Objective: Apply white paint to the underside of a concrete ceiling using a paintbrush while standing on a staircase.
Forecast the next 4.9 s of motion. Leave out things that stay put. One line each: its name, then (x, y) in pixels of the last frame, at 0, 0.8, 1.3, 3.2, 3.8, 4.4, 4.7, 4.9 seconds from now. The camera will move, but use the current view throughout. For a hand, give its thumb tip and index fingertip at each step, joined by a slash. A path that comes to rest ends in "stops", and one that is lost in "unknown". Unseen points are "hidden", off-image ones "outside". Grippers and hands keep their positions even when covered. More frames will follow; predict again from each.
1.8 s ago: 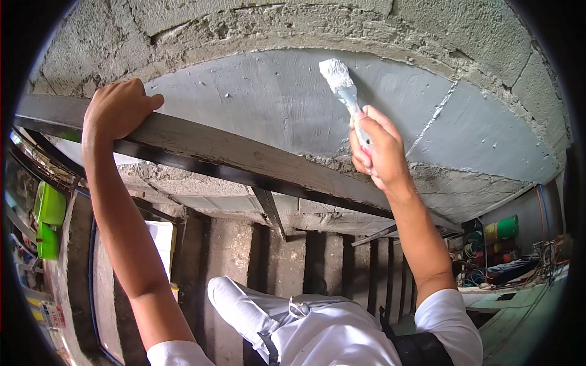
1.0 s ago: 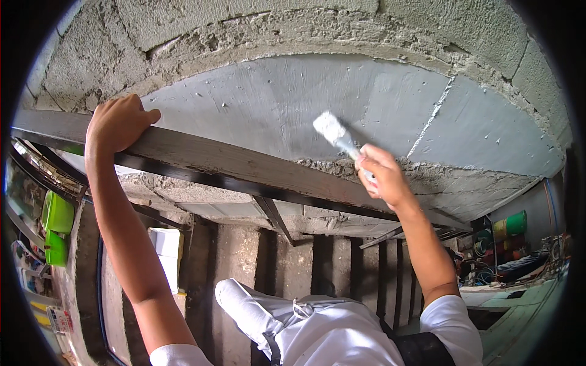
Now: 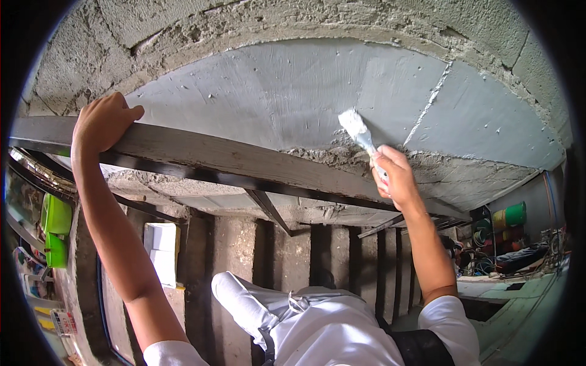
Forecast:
paint-covered flat paintbrush: (363, 140) (360, 134) (360, 146) (361, 145) (361, 156) (363, 150) (363, 149) (361, 155)
left hand: (136, 109)/(118, 115) (131, 108)/(115, 114) (129, 109)/(114, 114) (220, 265)/(236, 281) (216, 270)/(233, 279) (215, 272)/(235, 276) (216, 272)/(240, 273) (216, 273)/(240, 273)
right hand: (376, 153)/(372, 163) (374, 146)/(371, 157) (371, 157)/(374, 169) (377, 163)/(382, 157) (373, 169)/(378, 162) stops

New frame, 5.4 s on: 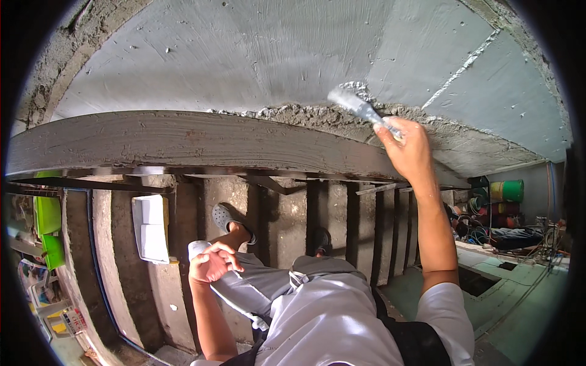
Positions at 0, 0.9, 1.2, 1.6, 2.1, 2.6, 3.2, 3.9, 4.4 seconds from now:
paint-covered flat paintbrush: (364, 111) (374, 121) (363, 116) (379, 120) (386, 112) (420, 71) (437, 36) (411, 72) (410, 71)
left hand: (205, 256)/(230, 252) (203, 254)/(231, 248) (205, 255)/(232, 248) (202, 253)/(229, 248) (203, 249)/(231, 243) (207, 242)/(232, 235) (212, 239)/(237, 232) (214, 242)/(240, 233) (215, 244)/(240, 235)
right hand: (379, 128)/(384, 126) (389, 135)/(392, 133) (377, 130)/(382, 126) (393, 135)/(395, 129) (397, 134)/(398, 126) (429, 104)/(428, 99) (443, 79)/(441, 76) (416, 106)/(417, 101) (415, 106)/(417, 105)

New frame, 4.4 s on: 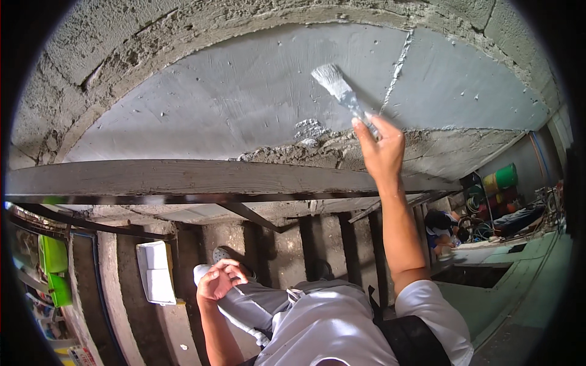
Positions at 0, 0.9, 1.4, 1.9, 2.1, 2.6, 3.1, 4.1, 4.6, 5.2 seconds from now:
paint-covered flat paintbrush: (348, 99) (353, 123) (351, 114) (347, 95) (339, 96) (346, 59) (341, 64) (351, 93) (345, 59) (352, 107)
right hand: (357, 127)/(360, 125) (359, 146)/(362, 143) (357, 140)/(360, 137) (355, 121)/(357, 124) (347, 121)/(353, 123) (360, 82)/(368, 86) (357, 86)/(365, 88) (363, 111)/(371, 119) (361, 86)/(369, 93) (366, 117)/(375, 120)

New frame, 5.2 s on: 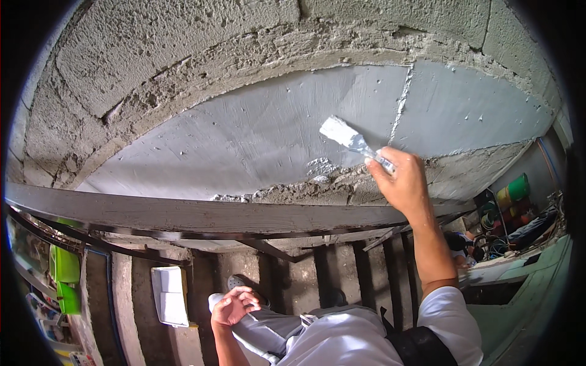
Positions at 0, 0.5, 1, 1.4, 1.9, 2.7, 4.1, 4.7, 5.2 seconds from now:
paint-covered flat paintbrush: (359, 145) (363, 166) (366, 170) (360, 164) (360, 172) (368, 165) (362, 182) (366, 171) (373, 141)
right hand: (372, 155)/(381, 157) (374, 175)/(381, 180) (375, 181)/(380, 184) (369, 177)/(373, 181) (368, 182)/(374, 184) (375, 184)/(382, 187) (374, 188)/(380, 190) (371, 184)/(380, 189) (379, 163)/(386, 172)

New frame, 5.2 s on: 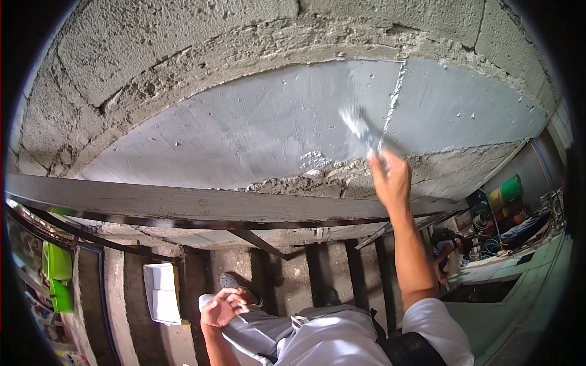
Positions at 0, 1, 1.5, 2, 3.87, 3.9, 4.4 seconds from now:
paint-covered flat paintbrush: (365, 135) (370, 114) (371, 150) (368, 175) (375, 114) (375, 105) (379, 94)
right hand: (371, 157)/(378, 166) (376, 139)/(383, 151) (377, 164)/(384, 165) (376, 183)/(382, 185) (377, 142)/(388, 151) (379, 131)/(390, 142) (392, 111)/(402, 122)

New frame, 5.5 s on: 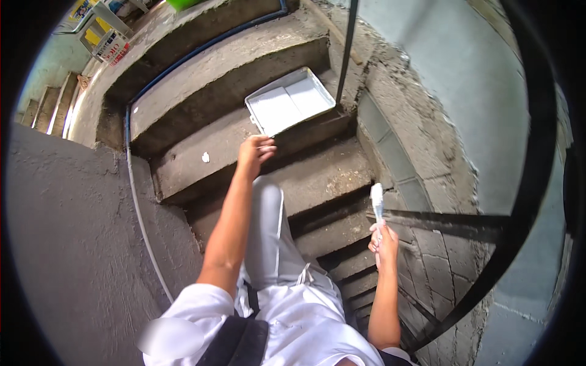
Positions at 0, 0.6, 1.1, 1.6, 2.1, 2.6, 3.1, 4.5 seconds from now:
paint-covered flat paintbrush: (378, 211) (314, 96) (329, 100) (317, 100) (322, 100) (321, 121) (331, 124) (422, 365)
left hand: (264, 138)/(269, 138) (310, 170)/(305, 172) (301, 166)/(298, 170) (306, 168)/(304, 171) (307, 170)/(305, 173) (305, 171)/(303, 173) (309, 175)/(306, 176) (548, 221)/(543, 211)
right hand: (384, 220)/(374, 229) (319, 96)/(322, 95) (331, 92)/(336, 95) (318, 92)/(324, 92) (324, 93)/(330, 92) (324, 126)/(328, 126) (331, 134)/(330, 136) outside

